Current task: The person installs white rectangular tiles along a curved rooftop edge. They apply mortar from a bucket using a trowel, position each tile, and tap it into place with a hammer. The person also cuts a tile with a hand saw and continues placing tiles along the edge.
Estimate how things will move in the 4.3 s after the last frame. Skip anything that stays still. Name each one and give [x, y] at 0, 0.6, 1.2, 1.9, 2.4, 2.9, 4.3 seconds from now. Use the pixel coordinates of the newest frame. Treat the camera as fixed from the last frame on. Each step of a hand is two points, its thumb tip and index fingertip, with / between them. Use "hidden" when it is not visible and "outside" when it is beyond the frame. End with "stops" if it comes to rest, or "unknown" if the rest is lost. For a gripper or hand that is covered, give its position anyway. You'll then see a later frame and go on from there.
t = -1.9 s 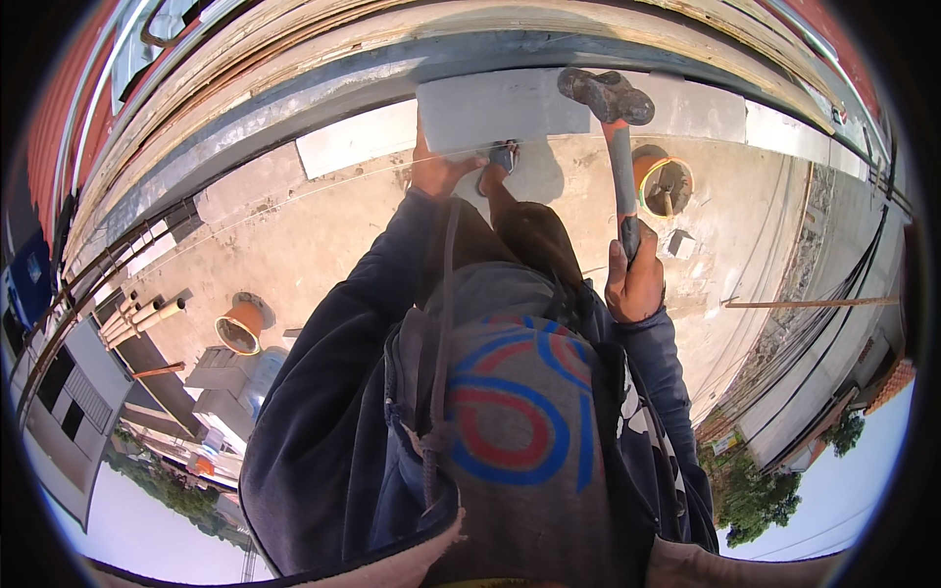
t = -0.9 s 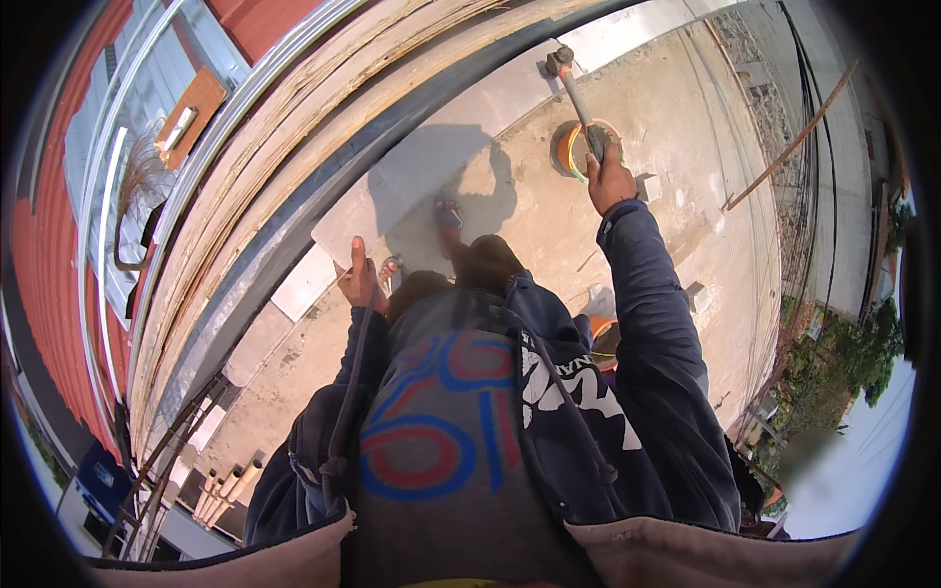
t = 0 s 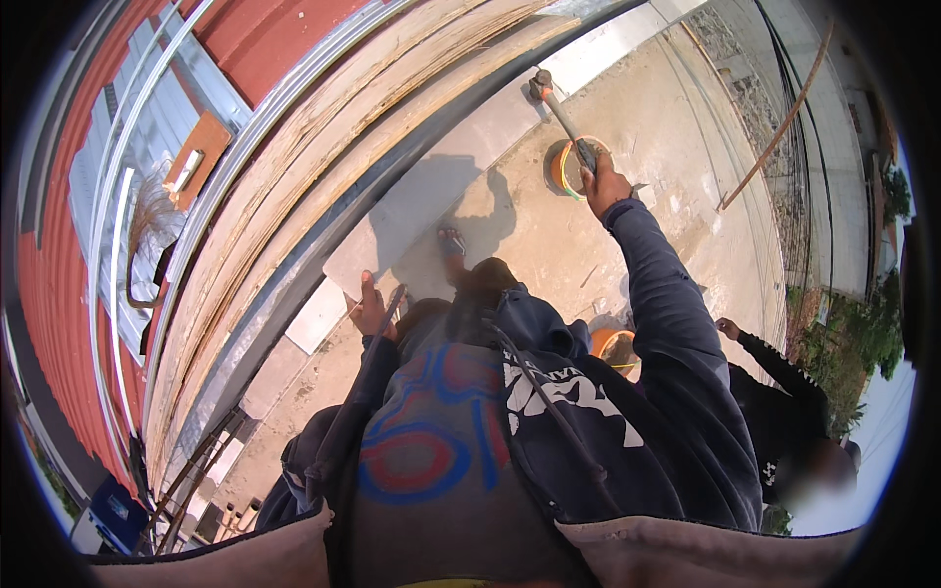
hammer with orange and grey handle: [560, 115] [572, 107] [582, 90] [537, 131] [500, 190] [442, 227] [444, 232]
left hand: [370, 273]/[359, 268] [370, 268]/[363, 267] [368, 267]/[358, 264] [374, 292]/[370, 284] [355, 265]/[347, 273] [369, 260]/[360, 271] [341, 320]/[332, 309]
right hand: [585, 166]/[597, 158] [592, 161]/[602, 155] [579, 158]/[595, 152] [540, 184]/[557, 184] [505, 262]/[514, 258] [464, 289]/[479, 285] [458, 286]/[466, 267]

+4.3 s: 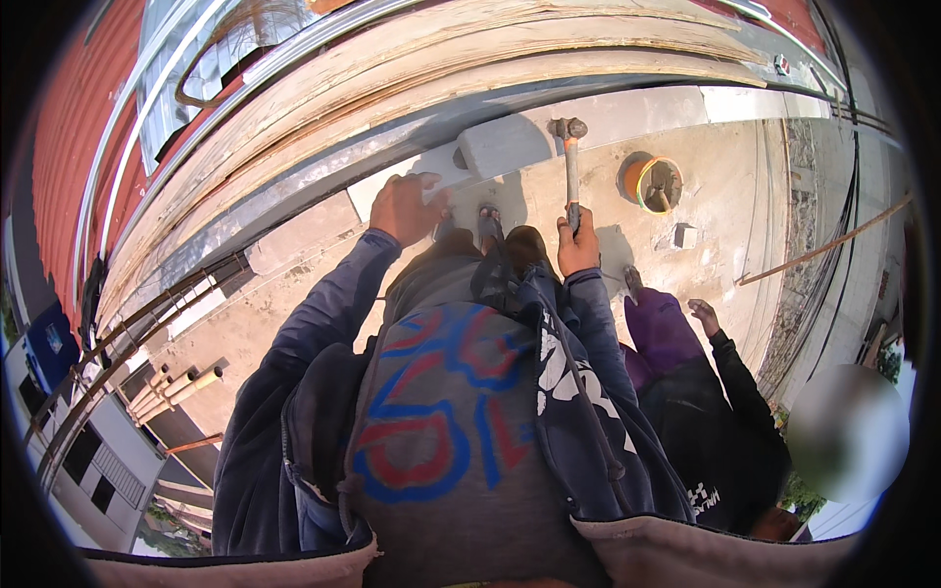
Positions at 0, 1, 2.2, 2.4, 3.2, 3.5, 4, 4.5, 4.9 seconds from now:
hammer with orange and grey handle: [572, 169] [619, 161] [626, 134] [624, 134] [574, 148] [569, 155] [573, 190] [707, 155] [740, 95]
left hand: [447, 195]/[435, 182] [468, 145]/[442, 151] [463, 145]/[436, 156] [460, 145]/[434, 155] [464, 140]/[435, 143] [468, 138]/[443, 149] [430, 236]/[428, 229] [394, 263]/[393, 262] [439, 320]/[437, 322]
right hand: [563, 220]/[573, 208] [615, 209]/[618, 203] [622, 178]/[628, 177] [617, 177]/[623, 177] [584, 189]/[587, 182] [583, 202]/[585, 194] [573, 234]/[572, 238] [695, 178]/[686, 172] [733, 88]/[730, 95]

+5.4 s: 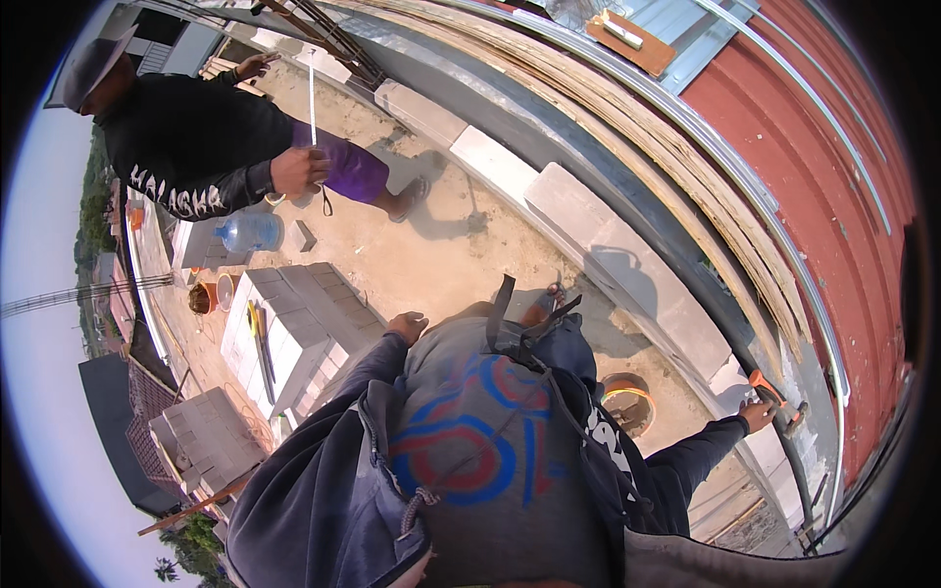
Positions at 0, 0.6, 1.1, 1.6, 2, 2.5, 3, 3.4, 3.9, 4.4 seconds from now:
orange mortar bucket with yellow handle: [626, 406] [626, 406] [626, 406] [626, 406] [626, 406] [626, 406] [626, 406] [633, 409] [614, 440] [561, 478]
mortar trowel with pale handle: [623, 421] [623, 421] [623, 421] [623, 421] [623, 421] [623, 421] [623, 421] [636, 417] [628, 438] [585, 446]
left hand: [429, 319]/[423, 317] [435, 368]/[434, 368] [421, 394]/[420, 391] [456, 410]/[453, 407] [465, 449]/[457, 443] [457, 456]/[451, 449] [477, 422]/[467, 422] [614, 388]/[607, 383] [612, 418]/[602, 424] [555, 449]/[549, 446]
right hand: [772, 400]/[772, 404] [648, 435]/[648, 436] [618, 393]/[621, 392] [609, 426]/[614, 421] [618, 450]/[620, 446] [609, 430]/[609, 426] [586, 465]/[587, 465] [619, 418]/[625, 422] [622, 449]/[628, 438] [568, 461]/[576, 445]

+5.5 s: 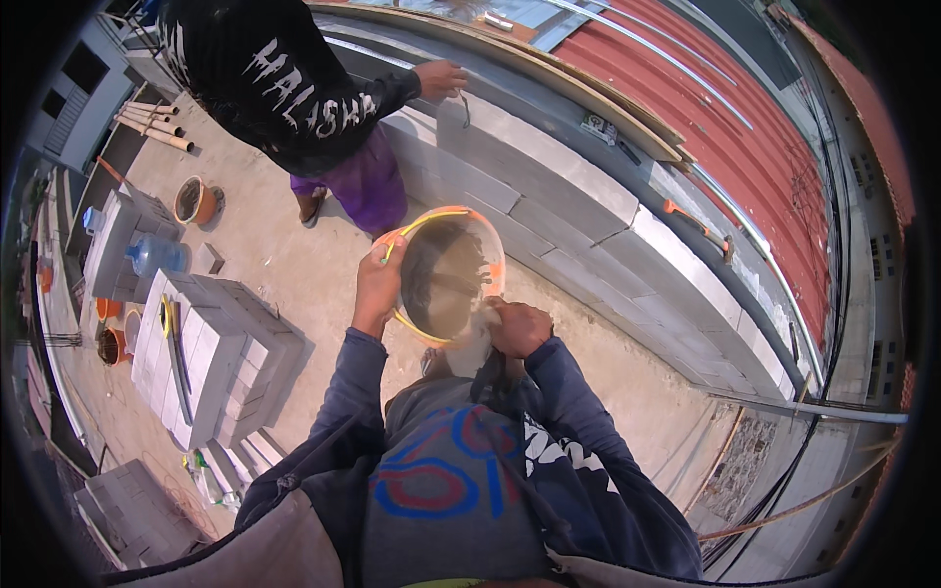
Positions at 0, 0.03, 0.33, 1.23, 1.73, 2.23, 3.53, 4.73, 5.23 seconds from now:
orange mortar bucket with yellow handle: [444, 276] [449, 272] [495, 223] [364, 131] [282, 83] [306, 58] [280, 106] [329, 76] [342, 55]
mortar trowel with pale handle: [473, 338] [477, 333] [492, 299] [433, 230] [378, 189] [386, 156] [420, 129] [373, 168] [352, 169]
left hand: [401, 240]/[410, 243] [404, 238]/[411, 241] [417, 216]/[422, 222] [353, 158]/[359, 173] [302, 118]/[301, 142] [299, 105]/[303, 122] [249, 137]/[259, 147] [308, 113]/[308, 128] [335, 96]/[322, 117]
right hand: [494, 325]/[493, 306] [496, 321]/[495, 300] [507, 303]/[501, 288] [459, 241]/[449, 227] [401, 198]/[396, 178] [399, 171]/[389, 159] [419, 157]/[427, 156] [384, 191]/[390, 177] [360, 178]/[358, 180]

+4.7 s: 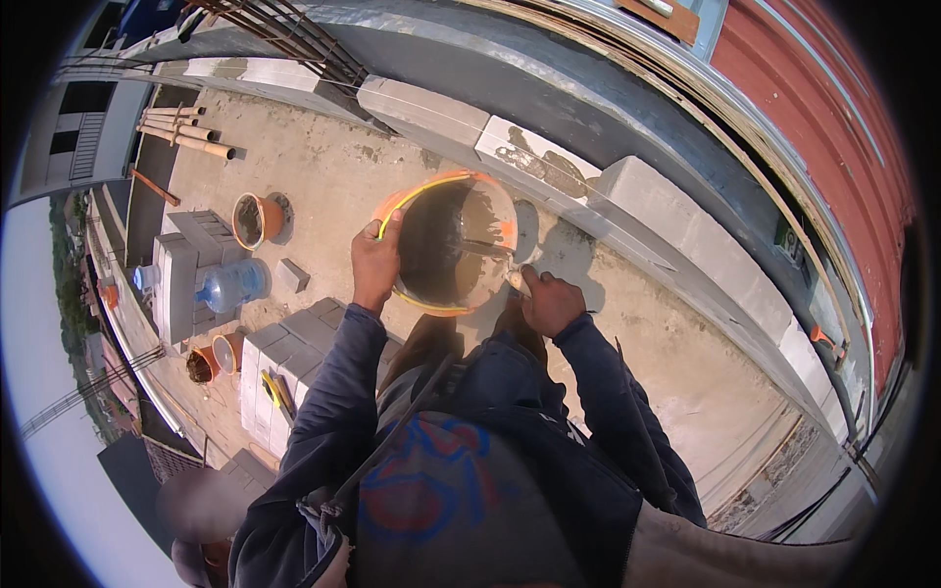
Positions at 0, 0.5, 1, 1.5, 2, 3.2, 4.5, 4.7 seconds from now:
orange mortar bucket with yellow handle: [448, 243] [481, 238] [448, 235] [393, 221] [345, 247] [424, 222] [311, 221] [310, 210]
mortar trowel with pale handle: [507, 268] [485, 289] [467, 283] [471, 228] [504, 141] [443, 275] [434, 110] [435, 117]
left hand: [395, 213]/[403, 232] [443, 201]/[429, 236] [410, 199]/[409, 232] [336, 207]/[356, 220] [292, 241]/[311, 248] [367, 191]/[372, 224] [266, 229]/[282, 233] [266, 216]/[282, 220]
right hand: [527, 299]/[529, 270] [499, 302]/[490, 287] [482, 306]/[484, 282] [509, 260]/[490, 257] [524, 179]/[533, 156] [465, 307]/[465, 280] [455, 139]/[461, 118] [454, 147]/[460, 125]

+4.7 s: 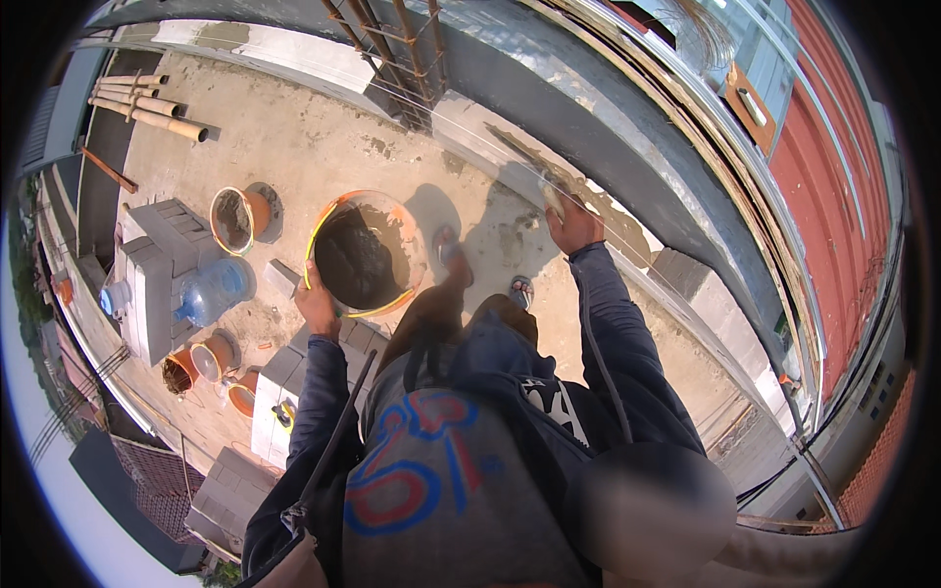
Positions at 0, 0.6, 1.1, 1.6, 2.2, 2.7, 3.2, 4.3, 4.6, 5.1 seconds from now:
orange mortar bucket with yellow handle: [366, 253] [492, 259] [590, 332] [616, 351] [581, 341] [579, 333] [533, 341] [426, 264] [392, 246] [327, 304]
mortar trowel with pale handle: [529, 166] [516, 278] [547, 333] [560, 347] [563, 358] [545, 360] [517, 370] [458, 323] [550, 284] [625, 301]
left hand: [310, 261]/[326, 262] [444, 228]/[444, 247] [576, 303]/[543, 318] [614, 320]/[579, 335] [570, 307]/[552, 317] [560, 300]/[538, 316] [516, 302]/[495, 321] [352, 219]/[375, 228] [299, 238]/[329, 243] [257, 348]/[275, 334]
right hand: [550, 209]/[557, 183] [517, 314]/[521, 293] [548, 363]/[553, 341] [562, 377]/[565, 359] [573, 389]/[571, 370] [551, 397]/[551, 374] [544, 399]/[540, 379] [468, 361]/[463, 335] [553, 339]/[550, 326] [622, 312]/[613, 314]

